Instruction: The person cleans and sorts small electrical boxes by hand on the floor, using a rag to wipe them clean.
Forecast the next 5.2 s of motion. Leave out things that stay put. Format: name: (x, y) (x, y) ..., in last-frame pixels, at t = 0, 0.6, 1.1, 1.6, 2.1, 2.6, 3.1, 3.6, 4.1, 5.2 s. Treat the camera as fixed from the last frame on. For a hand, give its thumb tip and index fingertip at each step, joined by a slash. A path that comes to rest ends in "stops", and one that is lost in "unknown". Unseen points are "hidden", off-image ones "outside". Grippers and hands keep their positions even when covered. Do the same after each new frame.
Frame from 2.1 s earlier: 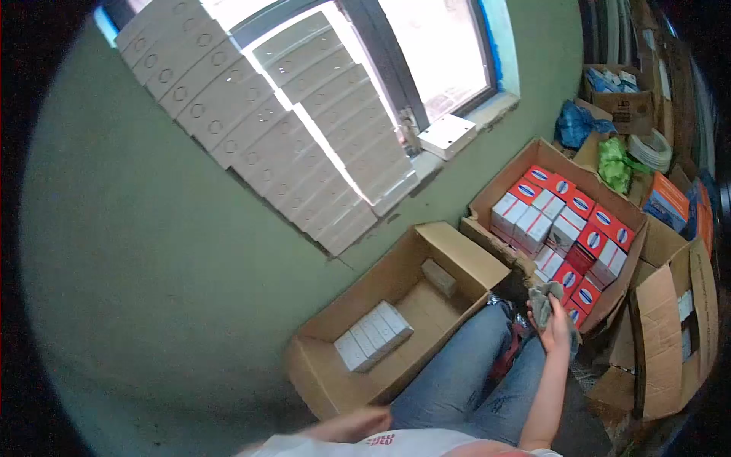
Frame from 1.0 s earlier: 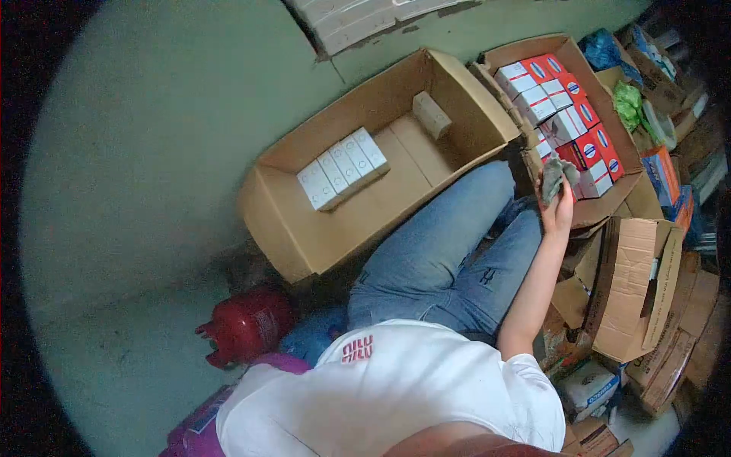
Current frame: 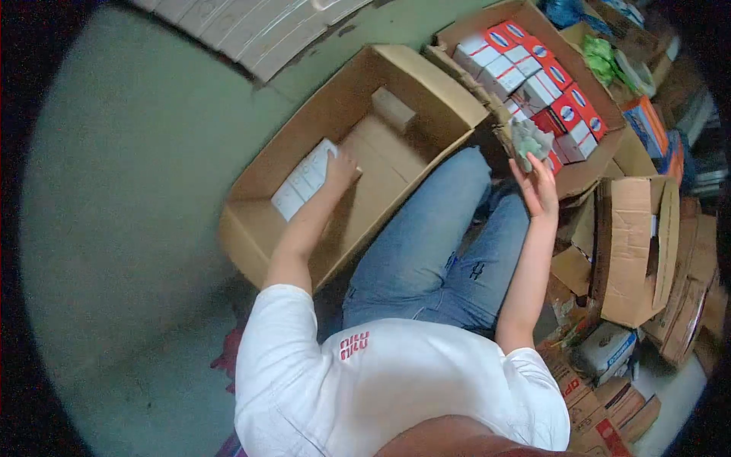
gray-green rag: (530, 143) (547, 125) (587, 87) (568, 85) (567, 82) (572, 86) (572, 91) (587, 98) (578, 95) (587, 103)
white plastic electrical box: (342, 159) (447, 79) (564, 80) (554, 81) (556, 81) (553, 81) (559, 83) (572, 87) (567, 100) (576, 98)
left hand: (352, 170)/(350, 161) (429, 49)/(428, 70) (561, 47)/(565, 75) (540, 52)/(544, 76) (543, 52)/(544, 78) (536, 51)/(539, 74) (546, 54)/(549, 83) (562, 67)/(557, 83) (569, 108)/(569, 94) (570, 74)/(568, 95)
right hand: (532, 157)/(532, 142) (549, 129)/(554, 120) (585, 91)/(594, 84) (566, 87)/(570, 81) (566, 82)/(569, 80) (571, 85)/(575, 81) (571, 87)/(576, 85) (588, 90)/(583, 93) (576, 90)/(579, 92) (586, 96)/(588, 104)

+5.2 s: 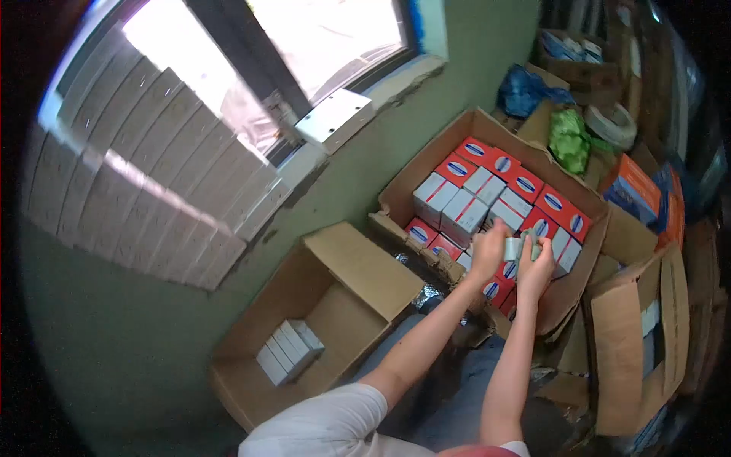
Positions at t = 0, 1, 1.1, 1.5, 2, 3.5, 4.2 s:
gray-green rag: (532, 244) (540, 249) (537, 245) (517, 244) (554, 242) (535, 248) (518, 237)
left hand: (501, 222)/(509, 242) (476, 215)/(486, 245) (474, 213)/(488, 239) (470, 211)/(483, 239) (515, 229)/(514, 232) (489, 215)/(497, 243) (503, 223)/(499, 241)
right hand: (529, 237)/(536, 242) (539, 239)/(544, 239) (534, 237)/(540, 232) (516, 235)/(520, 229) (546, 236)/(552, 232) (541, 238)/(541, 237) (530, 235)/(524, 231)

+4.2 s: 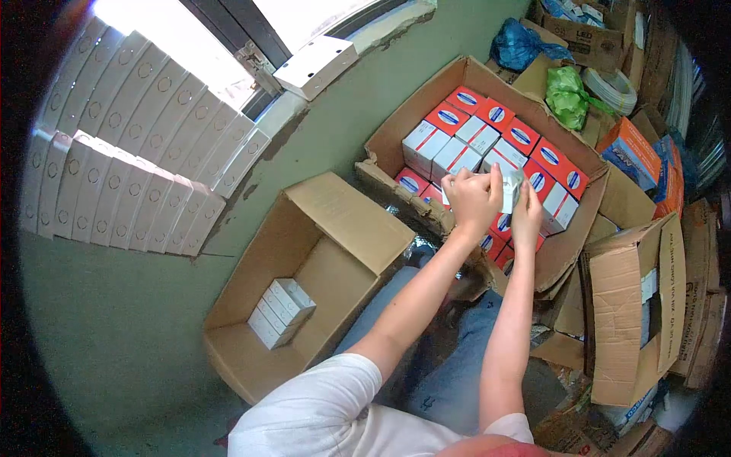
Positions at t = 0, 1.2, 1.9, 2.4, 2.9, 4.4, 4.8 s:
gray-green rag: (514, 186) (518, 213) (544, 235) (530, 251) (548, 198) (497, 206) (491, 209)
white plastic electrical box: (506, 194) (502, 217) (519, 240) (508, 222) (535, 166) (508, 168) (509, 177)
left hand: (498, 169)/(494, 188) (503, 177)/(493, 195) (519, 194)/(507, 213) (504, 198)/(498, 202) (530, 196)/(507, 160) (478, 186)/(474, 155) (483, 184)/(486, 156)
right hand: (527, 184)/(521, 180) (530, 187)/(517, 210) (562, 203)/(541, 228) (529, 201)/(515, 206) (543, 186)/(544, 189) (490, 204)/(496, 188) (483, 205)/(484, 191)

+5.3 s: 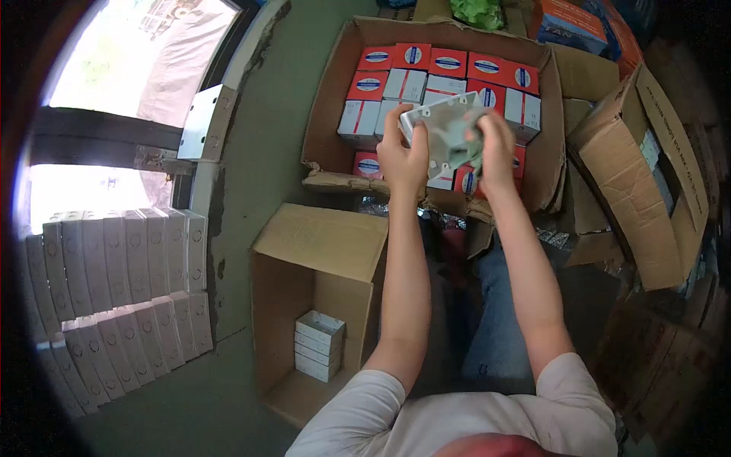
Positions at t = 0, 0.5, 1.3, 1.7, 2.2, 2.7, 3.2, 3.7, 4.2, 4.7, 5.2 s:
gray-green rag: (468, 149) (442, 142) (462, 133) (469, 140) (439, 199) (430, 224) (481, 212) (420, 208) (500, 187) (486, 188) (455, 187)
white plastic electrical box: (443, 133) (423, 131) (446, 144) (450, 182) (428, 229) (412, 247) (223, 129) (192, 111) (193, 113) stops
left hand: (422, 124)/(411, 109) (404, 129)/(389, 113) (429, 140)/(417, 121) (427, 198)/(412, 175) (427, 259)/(396, 245) (404, 302)/(375, 276) (210, 229)/(174, 202) (204, 151)/(179, 139) (296, 318)/(289, 305) (340, 267)/(326, 258) (322, 273)/(321, 262)
right hand: (481, 120)/(467, 119) (454, 138)/(455, 132) (470, 131)/(478, 126) (468, 148)/(470, 125) (459, 205)/(442, 179) (442, 227)/(429, 204) (492, 205)/(493, 192) (424, 198)/(429, 189) (510, 178)/(511, 171) (495, 179)/(491, 174) (465, 192)/(457, 181)

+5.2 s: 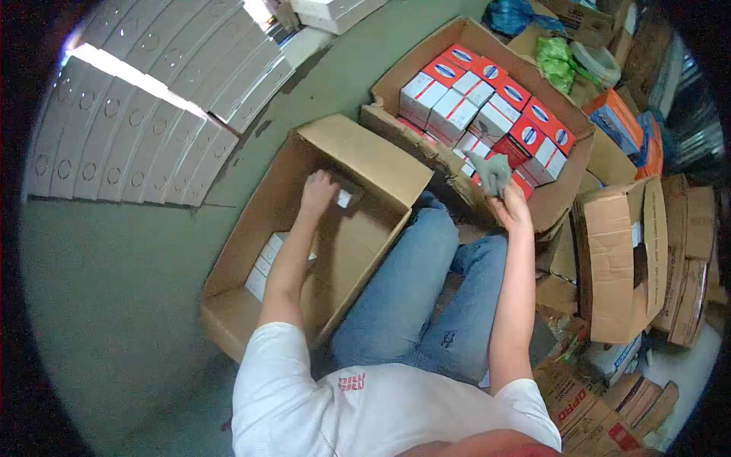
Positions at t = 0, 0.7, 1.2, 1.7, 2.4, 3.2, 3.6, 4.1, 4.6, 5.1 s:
gray-green rag: (492, 173) (523, 189) (518, 176) (503, 177) (487, 158) (507, 185) (502, 178) (514, 183) (524, 177) (519, 185)
white plastic electrical box: (342, 193) (376, 177) (499, 172) (482, 175) (471, 160) (497, 180) (505, 176) (490, 166) (492, 170) (495, 178)
left hand: (329, 193)/(333, 184) (326, 131)/(346, 142) (491, 149)/(485, 165) (475, 146)/(473, 164) (467, 141)/(467, 153) (493, 146)/(487, 172) (479, 138)/(483, 162) (468, 136)/(477, 141) (472, 141)/(493, 146) (481, 148)/(496, 153)
right hand: (499, 179)/(494, 170) (533, 191)/(529, 181) (522, 199)/(538, 170) (505, 203)/(516, 174) (495, 182)/(498, 154) (517, 207)/(520, 182) (508, 201)/(512, 175) (523, 187)/(521, 178) (511, 177)/(525, 165) (521, 177)/(538, 164)

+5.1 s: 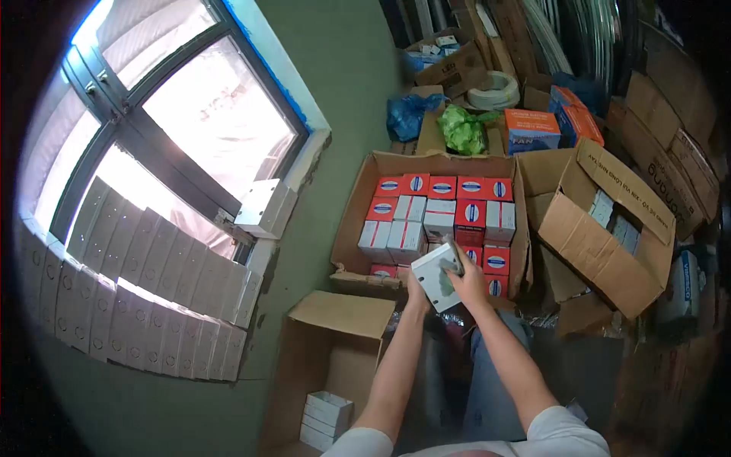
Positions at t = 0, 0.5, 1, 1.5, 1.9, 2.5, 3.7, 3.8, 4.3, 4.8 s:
gray-green rag: (450, 272) (433, 264) (445, 265) (484, 256) (470, 266) (429, 273) (437, 304) (433, 277) (433, 272) (440, 255)
white plastic electrical box: (439, 276) (434, 264) (437, 271) (448, 282) (450, 283) (430, 262) (426, 264) (428, 260) (429, 264) (429, 276)
left hand: (416, 262)/(431, 256) (410, 260)/(432, 254) (409, 260)/(433, 257) (421, 265)/(449, 265) (433, 259)/(450, 262) (404, 256)/(425, 255) (405, 254)/(428, 254) (409, 255)/(432, 253) (410, 257)/(430, 252) (435, 263)/(443, 259)
right hand: (447, 266)/(455, 245) (436, 267)/(444, 251) (455, 257)/(458, 245) (499, 241)/(488, 247) (484, 242)/(471, 246) (438, 298)/(430, 271) (450, 309)/(436, 288) (448, 297)/(436, 274) (447, 294)/(433, 270) (449, 262)/(444, 247)

